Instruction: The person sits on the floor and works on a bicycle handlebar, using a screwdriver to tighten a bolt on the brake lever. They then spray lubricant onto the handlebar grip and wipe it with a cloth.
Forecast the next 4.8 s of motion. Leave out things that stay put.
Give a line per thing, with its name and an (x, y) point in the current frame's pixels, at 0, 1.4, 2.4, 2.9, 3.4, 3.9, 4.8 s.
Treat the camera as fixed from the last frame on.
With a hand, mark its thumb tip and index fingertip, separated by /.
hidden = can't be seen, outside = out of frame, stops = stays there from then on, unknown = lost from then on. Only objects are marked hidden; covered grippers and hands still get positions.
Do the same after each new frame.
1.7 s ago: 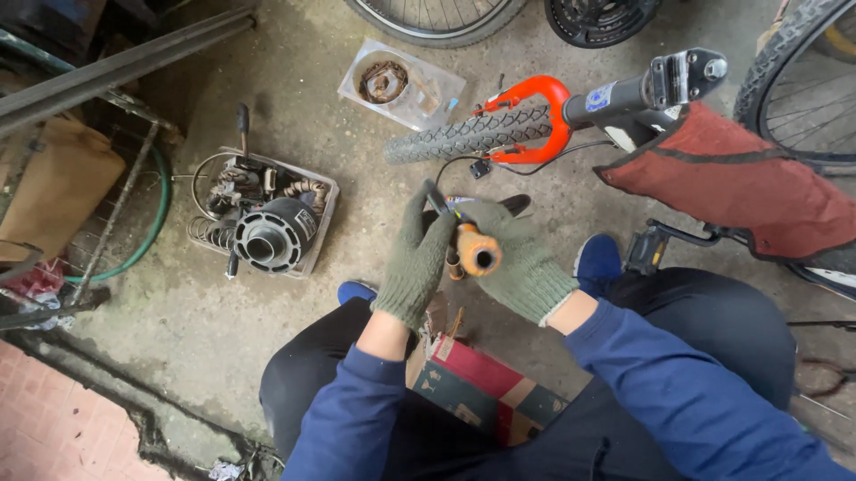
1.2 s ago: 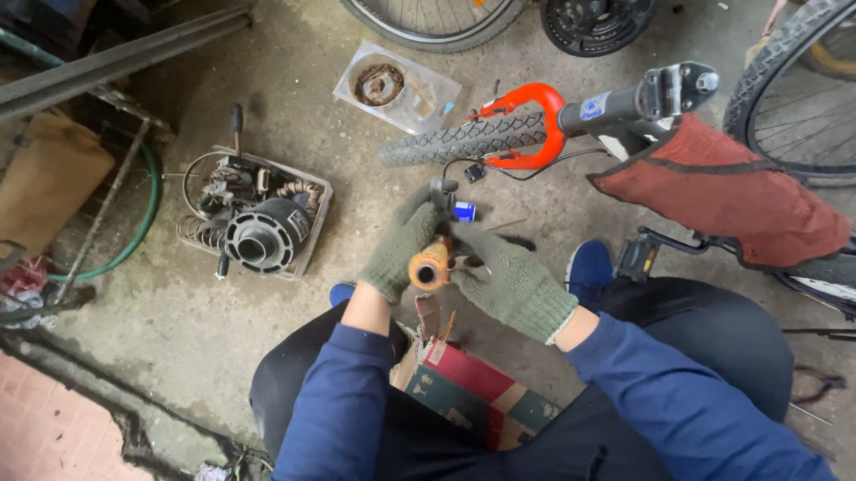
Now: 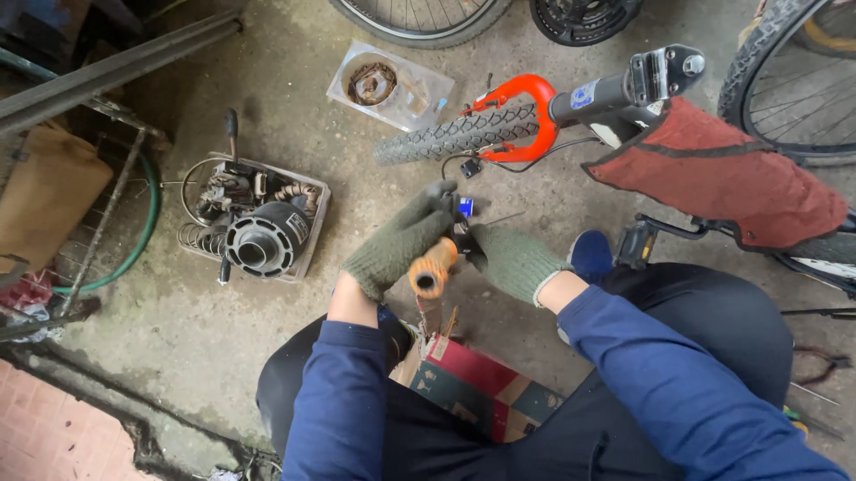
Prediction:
black handlebar with orange grip and brake lever: (445, 246) (451, 250) (450, 259) (449, 261) (454, 273) (449, 279) (449, 253)
left hand: (442, 216)/(451, 191) (450, 220)/(447, 203) (453, 204)/(430, 157) (459, 215)/(429, 157) (462, 215)/(441, 174) (431, 268)/(416, 251) (452, 273)/(461, 212)
right hand: (468, 255)/(477, 240) (455, 230)/(464, 225) (432, 258)/(449, 196) (449, 265)/(462, 195) (456, 230)/(455, 208) (479, 215)/(482, 206) (473, 234)/(474, 232)

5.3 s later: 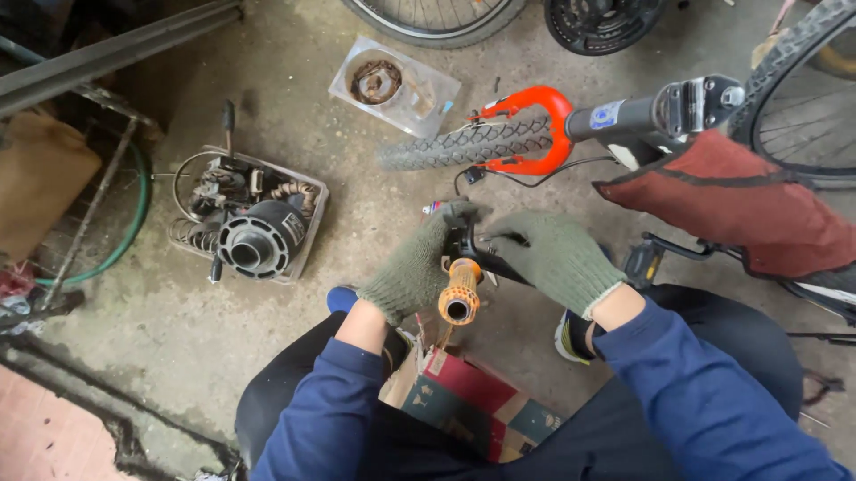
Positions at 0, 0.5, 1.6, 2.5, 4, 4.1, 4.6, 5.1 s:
black handlebar with orange grip and brake lever: (464, 246) (473, 243) (477, 241) (475, 239) (476, 238) (473, 235) (472, 229) (475, 218)
left hand: (486, 256)/(472, 190) (494, 262)/(479, 190) (472, 256)/(472, 201) (476, 251)/(474, 197) (470, 251)/(473, 195) (470, 248)/(470, 189) (469, 245)/(467, 178) (480, 231)/(464, 189)
right hand: (495, 245)/(488, 233) (501, 247)/(492, 238) (499, 237)/(501, 225) (497, 241)/(495, 227) (494, 229)/(501, 244) (491, 226)/(498, 239) (501, 236)/(490, 209) (509, 245)/(506, 223)

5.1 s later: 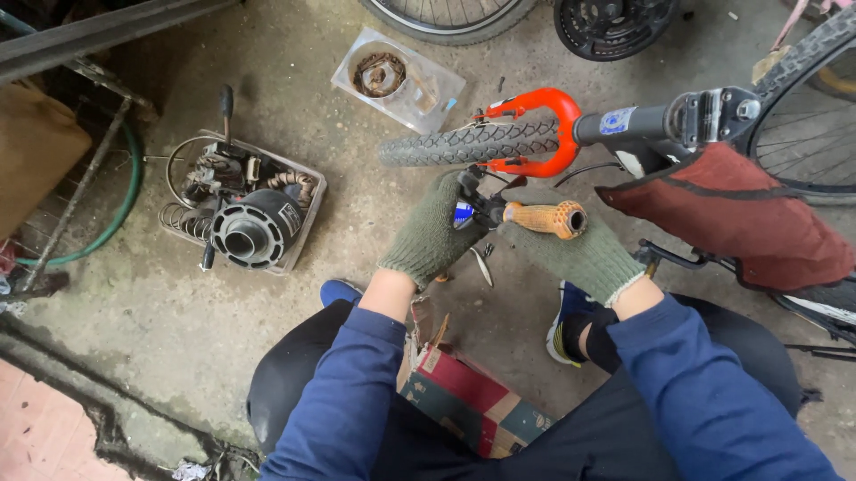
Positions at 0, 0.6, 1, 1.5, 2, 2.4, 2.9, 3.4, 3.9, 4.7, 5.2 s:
black handlebar with orange grip and brake lever: (484, 210) (487, 213) (485, 211) (488, 214) (483, 211) (485, 210) (483, 198) (487, 197) (492, 243) (447, 316) (435, 319)
left hand: (489, 222)/(475, 179) (490, 230)/(479, 191) (485, 224)/(478, 188) (477, 226)/(477, 204) (482, 227)/(484, 196) (487, 228)/(487, 200) (481, 226)/(438, 148) (390, 268)/(359, 211) (367, 267)/(337, 275) (310, 354)/(284, 366) (314, 359)/(292, 371)
right hand: (517, 238)/(514, 216) (516, 238)/(512, 221) (503, 244)/(510, 218) (497, 220)/(503, 215) (523, 194)/(541, 190) (535, 188)/(539, 193) (571, 212)/(583, 188) (692, 220)/(686, 213) (747, 277)/(727, 267) (646, 312)/(658, 288) (625, 292)/(621, 278)

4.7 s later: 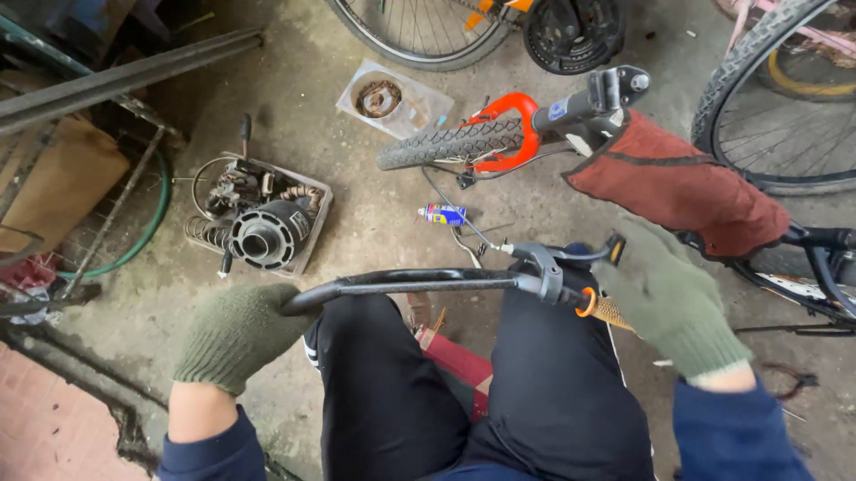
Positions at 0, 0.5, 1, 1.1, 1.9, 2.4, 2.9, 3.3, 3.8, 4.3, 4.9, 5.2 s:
black handlebar with orange grip and brake lever: (428, 279) (419, 284) (413, 287) (417, 285) (420, 282) (422, 280) (425, 279) (430, 276) (428, 270) (449, 254) (458, 240) (460, 241)
left hand: (312, 313)/(290, 326) (316, 318)/(297, 332) (318, 327)/(298, 340) (316, 330)/(300, 339) (327, 335)/(308, 350) (326, 338)/(308, 355) (329, 335)/(306, 359) (326, 340)/(309, 352) (318, 351)/(314, 344) (345, 338)/(329, 328) (356, 320)/(346, 304) (358, 318)/(346, 302)
right hand: (599, 273)/(609, 253) (581, 258)/(578, 248) (572, 294)/(575, 255) (570, 314)/(581, 260) (570, 278)/(572, 245) (558, 313)/(585, 292) (572, 334)/(567, 273) (574, 334)/(588, 265) (601, 341)/(589, 276) (608, 295)/(618, 251) (614, 294)/(627, 260) (639, 329)/(655, 304)

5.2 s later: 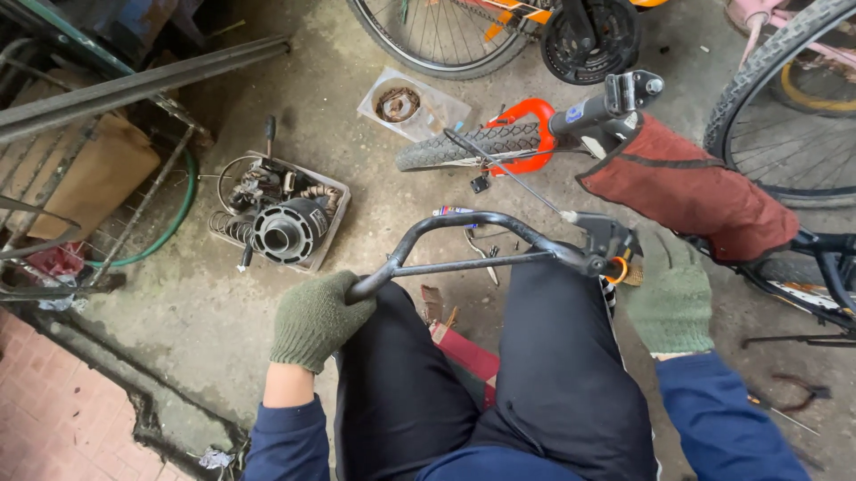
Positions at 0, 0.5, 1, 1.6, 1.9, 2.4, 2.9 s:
black handlebar with orange grip and brake lever: (468, 238) (465, 234) (468, 229) (462, 202) (456, 180) (495, 206) (524, 227)
left hand: (368, 308)/(357, 293) (366, 304)/(354, 290) (365, 306)/(354, 292) (361, 285)/(353, 269) (375, 260)/(366, 249) (481, 249)/(469, 191) (542, 261)/(551, 208)
right hand: (640, 330)/(656, 304) (652, 338)/(671, 317) (652, 330)/(672, 315) (622, 218)/(648, 195) (615, 205)/(638, 183) (588, 201)/(582, 187) (584, 198)/(591, 199)

